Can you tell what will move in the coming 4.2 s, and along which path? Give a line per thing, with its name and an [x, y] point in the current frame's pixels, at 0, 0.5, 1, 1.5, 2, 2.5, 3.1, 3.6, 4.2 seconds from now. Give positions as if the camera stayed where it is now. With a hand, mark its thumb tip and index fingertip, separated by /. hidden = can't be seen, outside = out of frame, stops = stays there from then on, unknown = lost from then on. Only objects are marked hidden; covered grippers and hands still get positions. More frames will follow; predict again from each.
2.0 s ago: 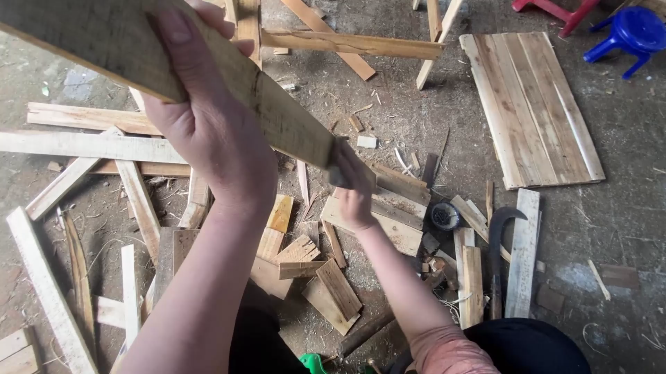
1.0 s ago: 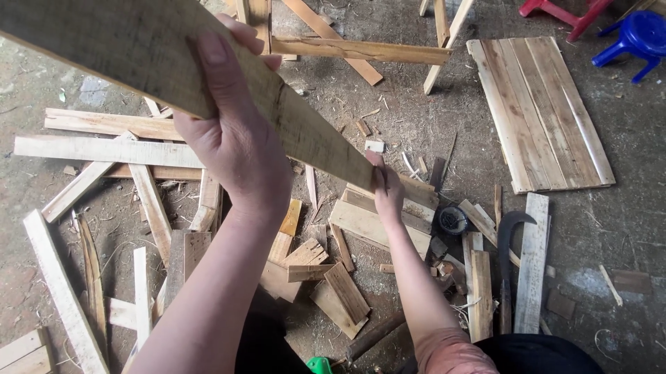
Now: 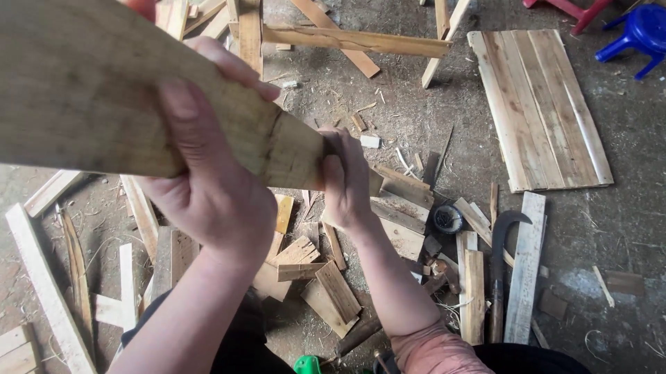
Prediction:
long wooden plank: [239, 130] [211, 115] [208, 113] [220, 112] [221, 131] [239, 132] [228, 125] [261, 143] [259, 132]
reddish-brown sandpaper piece: [327, 156] [330, 161] [332, 166] [334, 170] [322, 174] [328, 157] [303, 155] [361, 171] [343, 167]
left hand: [190, 99]/[192, 72] [142, 66]/[137, 35] [138, 72]/[127, 38] [151, 66]/[167, 52] [170, 92]/[194, 76] [194, 88]/[222, 75] [172, 81]/[203, 67] [227, 102]/[239, 80] [222, 88]/[239, 68]
right hand: [324, 156]/[306, 142] [380, 166]/[370, 180] [358, 170]/[358, 160] [342, 190]/[328, 163] [325, 197]/[315, 160] [338, 178]/[327, 136] [313, 177]/[294, 146] [341, 148]/[365, 125] [340, 188]/[344, 154]

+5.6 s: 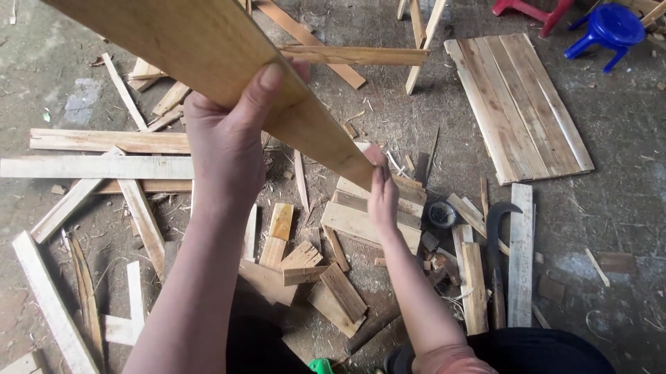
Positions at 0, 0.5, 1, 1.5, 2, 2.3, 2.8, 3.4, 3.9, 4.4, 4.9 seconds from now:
long wooden plank: [245, 68] [243, 74] [248, 71] [230, 86] [420, 106] [443, 86] [158, 155] [153, 156] [156, 151] [162, 162] [158, 152]
reddish-brown sandpaper piece: [379, 175] [380, 178] [372, 168] [383, 214] [548, 112] [520, 69] hidden hidden [258, 174] [353, 190] [360, 189]
left hand: [275, 79]/[281, 71] [279, 84]/[282, 72] [306, 88]/[307, 79] [277, 88]/[270, 85] [306, 116]/[340, 121] [372, 130]/[359, 95] [179, 103]/[74, 94] [71, 136]/[83, 85] [84, 145]/[99, 76] [83, 155]/[139, 85] [58, 154]/[129, 82]
right hand: [379, 168]/[377, 148] [379, 171]/[385, 155] [370, 170]/[360, 155] [402, 205]/[398, 209] [539, 97]/[564, 84] [480, 83]/[463, 58] [315, 202]/[305, 181] [315, 204]/[309, 191] [258, 190]/[250, 161] [352, 179]/[347, 165] [376, 176]/[368, 178]

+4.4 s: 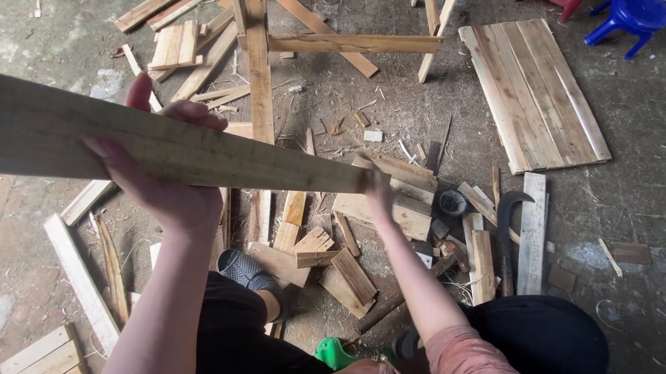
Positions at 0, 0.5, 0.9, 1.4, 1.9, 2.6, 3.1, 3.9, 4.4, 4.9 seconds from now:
long wooden plank: [177, 151] [173, 141] [170, 138] [179, 122] [189, 116] [195, 109] [184, 109] [190, 105] [178, 91] [187, 81]
reddish-brown sandpaper piece: [366, 180] [373, 179] [377, 178] [375, 173] [373, 168] [325, 148] [325, 150] [312, 150] hidden hidden
left hand: [103, 144]/[153, 75] [80, 143]/[145, 73] [84, 134]/[129, 56] [86, 124]/[84, 59] [146, 106]/[175, 67] [154, 85]/[168, 50] [131, 84]/[144, 47] [140, 81]/[144, 45] [123, 63]/[145, 49] [141, 53]/[163, 52]
right hand: [365, 169]/[360, 154] [389, 165]/[381, 167] [377, 178]/[373, 160] [384, 191]/[384, 188] [375, 165]/[370, 159] [324, 147]/[321, 143] [317, 158]/[321, 124] [305, 129]/[295, 138] [352, 146]/[340, 159] [360, 147]/[346, 161]

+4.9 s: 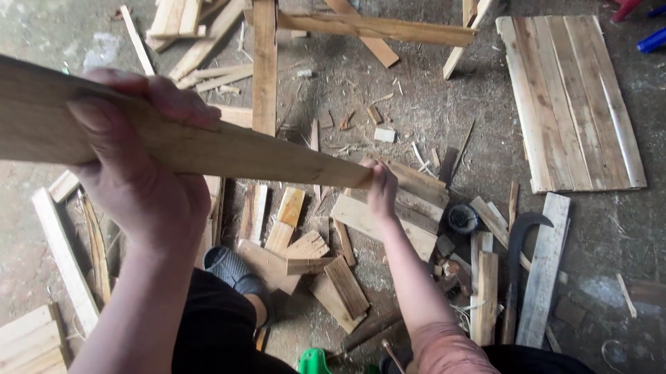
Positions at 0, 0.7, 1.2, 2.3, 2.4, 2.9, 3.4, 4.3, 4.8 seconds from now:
long wooden plank: [166, 137] [157, 144] [172, 146] [156, 152] [146, 145] [153, 134] [200, 137] [327, 184] [306, 142]
reddish-brown sandpaper piece: hidden hidden hidden hidden hidden hidden [414, 192] [424, 294] [424, 294]
billhook with wooden handle: [512, 283] [512, 283] [512, 283] [512, 283] [512, 283] [512, 283] [512, 283] [512, 283] [523, 297]
left hand: [96, 112]/[135, 96] [110, 116]/[152, 109] [135, 114]/[166, 102] [95, 128]/[144, 107] [84, 129]/[139, 105] [113, 112]/[151, 91] [185, 99]/[157, 60] [290, 141]/[313, 117] [277, 112]/[298, 83]
right hand: [378, 164]/[360, 177] [384, 171]/[370, 185] [392, 171]/[383, 186] [377, 158]/[349, 159] [393, 157]/[373, 164] [402, 155]/[383, 160] [446, 192]/[435, 193] [440, 304]/[443, 306] [510, 319]/[521, 312]

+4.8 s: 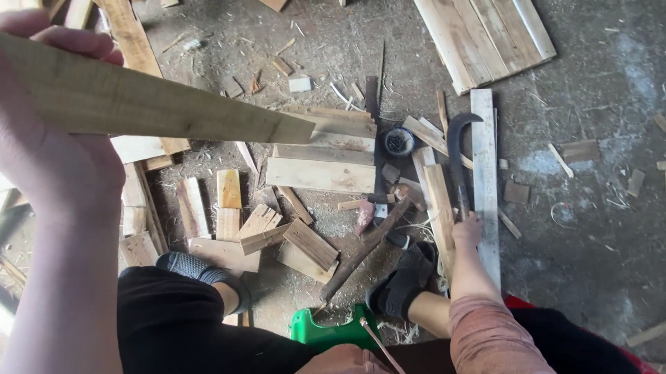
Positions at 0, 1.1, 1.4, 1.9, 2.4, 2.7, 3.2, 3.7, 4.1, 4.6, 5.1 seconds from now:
long wooden plank: [94, 96] outside outside [20, 101] [2, 153] outside outside outside outside outside outside
billhook with wooden handle: [462, 197] [528, 163] [553, 193] [449, 352] [340, 321] [362, 342] [355, 327] [345, 322] [323, 309] [322, 312] [362, 327]
left hand: outside/[42, 23] [32, 31]/[91, 18] outside/[78, 1] [50, 101]/[158, 84] [45, 149]/[125, 127] outside/[82, 129] outside/[36, 106] outside/[25, 95] outside/[18, 99] outside/[16, 99] outside
right hand: [461, 222]/[469, 213] [456, 149]/[467, 126] [500, 183]/[493, 163] [412, 228]/[410, 201] [334, 264]/[335, 231] [346, 235]/[351, 223] [348, 231]/[350, 219] [340, 235]/[342, 221] [324, 251]/[327, 228] [332, 250]/[335, 232] [352, 228]/[354, 216]

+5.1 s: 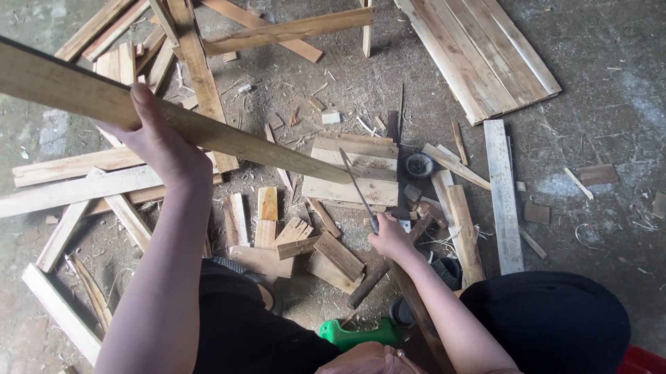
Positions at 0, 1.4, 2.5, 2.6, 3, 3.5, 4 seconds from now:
long wooden plank: [140, 112] [146, 83] [130, 100] [115, 103] [108, 101] [112, 107] [99, 116]
billhook with wooden handle: [375, 224] [376, 225] [349, 224] [361, 220] [340, 223] [341, 227] [351, 229]
left hand: [151, 95]/[89, 97] [146, 100]/[180, 76] [149, 87]/[151, 106] [130, 87]/[136, 105] [116, 85]/[123, 105] [157, 71]/[89, 74] [85, 103]/[125, 81]
right hand: [375, 235]/[378, 226] [370, 234]/[370, 222] [342, 231]/[348, 223] [355, 229]/[361, 224] [332, 233]/[338, 219] [336, 235]/[343, 228] [347, 237]/[352, 233]

